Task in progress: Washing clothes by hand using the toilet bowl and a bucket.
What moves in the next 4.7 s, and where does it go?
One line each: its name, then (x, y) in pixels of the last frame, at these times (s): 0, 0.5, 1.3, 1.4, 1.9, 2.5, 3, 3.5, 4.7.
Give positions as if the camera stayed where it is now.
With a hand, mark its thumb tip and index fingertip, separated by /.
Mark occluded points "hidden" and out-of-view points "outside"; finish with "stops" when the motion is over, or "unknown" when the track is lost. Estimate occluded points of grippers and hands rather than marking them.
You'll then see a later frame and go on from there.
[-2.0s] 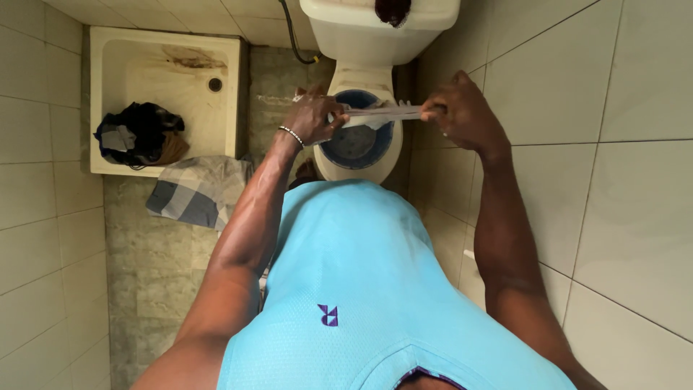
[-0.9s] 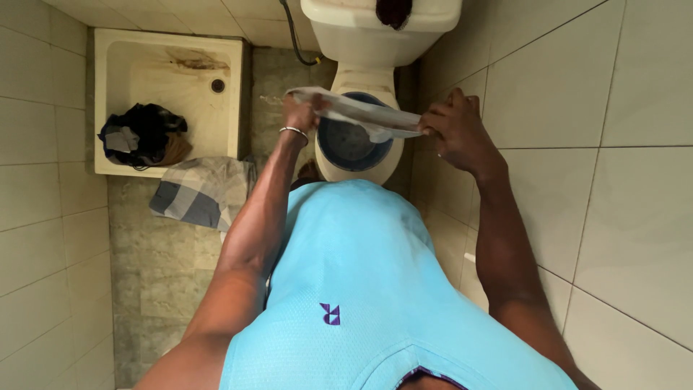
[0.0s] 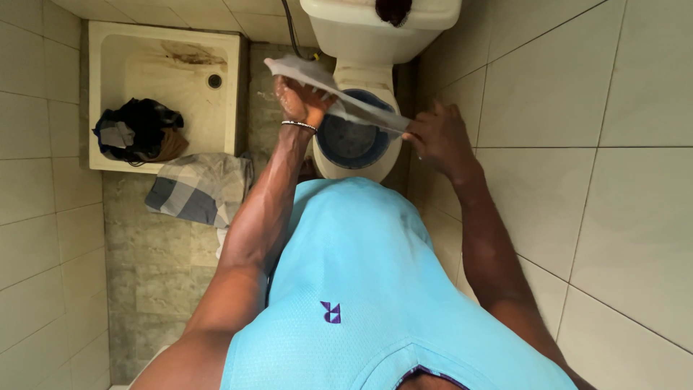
light grey cloth garment: (336, 92) (326, 68) (344, 76) (356, 82) (374, 101) (374, 101) (387, 104) stops
left hand: (278, 71)/(307, 61) (277, 62)/(322, 43) (288, 61)/(344, 48) (301, 62)/(352, 55) (343, 67)/(376, 74) (330, 62)/(385, 77) (370, 84)/(382, 90) (385, 109)/(388, 96) (385, 119)/(389, 93)
right hand: (403, 137)/(410, 131) (359, 141)/(359, 111) (378, 104)/(390, 94) (381, 104)/(385, 102) (410, 93)/(409, 94) (416, 89)/(410, 93) (419, 89)/(416, 91) stops

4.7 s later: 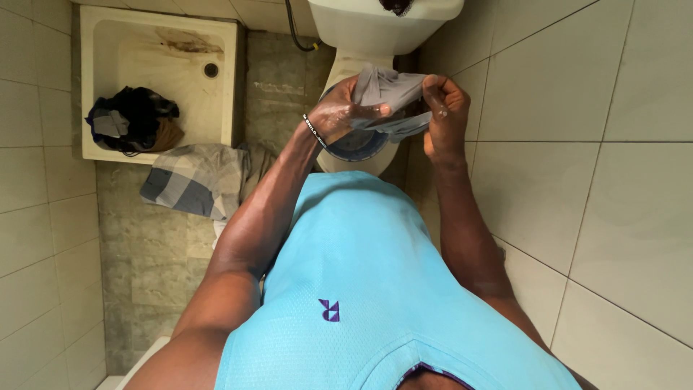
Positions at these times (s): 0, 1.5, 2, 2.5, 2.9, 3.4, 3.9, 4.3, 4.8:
light grey cloth garment: (391, 95) (388, 97) (387, 91) (387, 91) (386, 91) (386, 90) (383, 94) (360, 73) (375, 109)
left hand: (387, 114)/(391, 86) (371, 83)/(387, 77) (384, 114)/(385, 75) (386, 106)/(383, 72) (383, 105)/(382, 70) (388, 106)/(385, 73) (373, 78)/(375, 69) (324, 53)/(326, 42) (334, 85)/(326, 81)
right hand: (427, 81)/(424, 84) (430, 81)/(424, 85) (427, 82)/(422, 88) (426, 84)/(423, 88) (428, 83)/(422, 87) (427, 85)/(423, 91) (422, 89)/(423, 91) (406, 122)/(419, 122) (428, 121)/(437, 118)

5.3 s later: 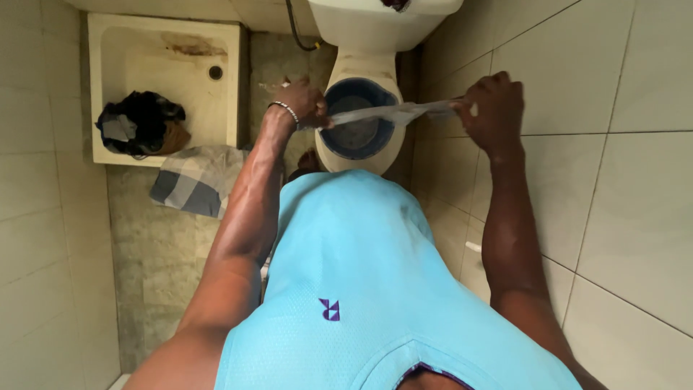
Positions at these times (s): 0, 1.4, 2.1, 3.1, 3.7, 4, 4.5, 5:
light grey cloth garment: (390, 112) (381, 116) (373, 134) (356, 138) (360, 135) (357, 140) (351, 141) (356, 133)
left hand: (328, 128)/(317, 121) (367, 113)/(365, 112) (367, 114)/(380, 122) (356, 129)/(342, 139) (362, 142)/(359, 137) (359, 136)/(356, 135) (350, 134)/(355, 141) (353, 128)/(359, 126)
right hand: (450, 107)/(465, 106) (373, 117)/(380, 104) (375, 103)/(378, 116) (347, 141)/(343, 134) (358, 125)/(364, 127) (354, 118)/(359, 121) (354, 143)/(353, 135) (347, 126)/(350, 122)

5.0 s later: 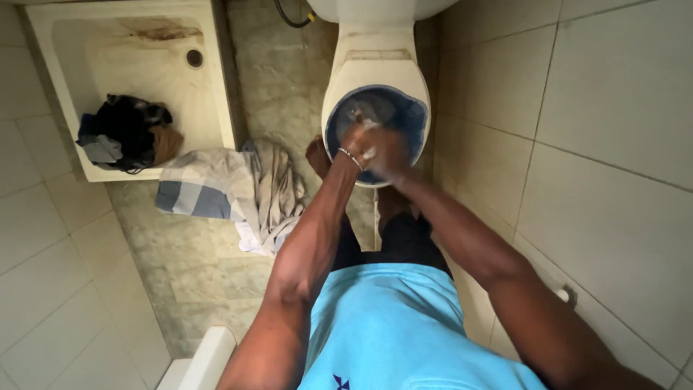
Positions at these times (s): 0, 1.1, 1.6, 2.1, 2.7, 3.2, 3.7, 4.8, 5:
light grey cloth garment: (367, 135) (362, 140) (385, 161) (376, 133) (381, 148) (387, 118) hidden (386, 141) (374, 126)
left hand: (363, 120)/(370, 118) (356, 129)/(374, 135) (391, 127)/(394, 157) (365, 109)/(379, 136) (389, 155)/(406, 149) (407, 111)/(400, 131) (356, 107)/(371, 122) (408, 142)/(399, 157) (396, 117)/(387, 138)
right hand: (357, 140)/(359, 134) (360, 149)/(360, 145) (386, 119)/(382, 130) (372, 144)/(370, 125) (367, 172)/(374, 164) (363, 161)/(362, 156) (361, 160)/(369, 156) (362, 191)/(367, 182) (351, 177)/(355, 167)

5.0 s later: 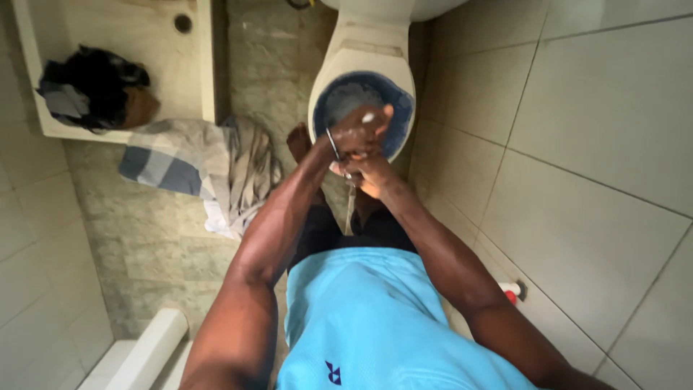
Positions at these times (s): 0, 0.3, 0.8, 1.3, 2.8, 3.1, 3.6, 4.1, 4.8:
light grey cloth garment: (368, 119) (373, 113) hidden hidden (278, 182) (247, 197) (215, 188) (180, 176) (85, 100)
left hand: (390, 112)/(379, 132) (390, 102)/(384, 123) (359, 115)/(355, 110) (335, 103)/(351, 114) (280, 174)/(276, 158) (246, 185)/(243, 171) (216, 186)/(218, 173) (196, 180)/(193, 173) (126, 106)/(119, 108)
right hand: (339, 166)/(344, 157) (348, 160)/(350, 154) (343, 146)/(354, 140) (342, 144)/(353, 141) (288, 173)/(285, 160) (258, 183)/(257, 173) (218, 171)/(215, 165) (188, 158)/(185, 151) (91, 88)/(88, 85)

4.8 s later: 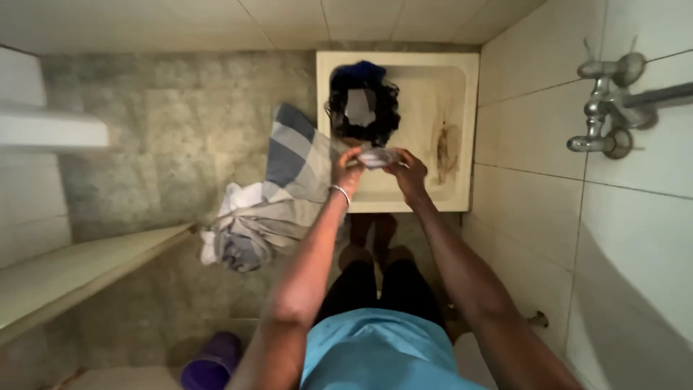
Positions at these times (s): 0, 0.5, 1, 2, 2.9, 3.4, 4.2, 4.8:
light grey cloth garment: (376, 158) (365, 81) (380, 63) stops
blue plastic bucket: outside outside outside outside outside (417, 356) (432, 349) (430, 316)
left hand: (365, 162)/(360, 149) (356, 101)/(352, 91) (350, 108)/(362, 111) (451, 247)/(451, 245) (440, 344)/(430, 343) (421, 325)/(433, 309) (420, 318)/(423, 315) (407, 276)/(404, 268)
right hand: (386, 156)/(386, 147) (377, 88)/(378, 80) (385, 132)/(383, 132) (464, 301)/(466, 282) outside/(425, 388) (392, 354)/(399, 366) (390, 341)/(396, 342) (389, 323)/(401, 322)

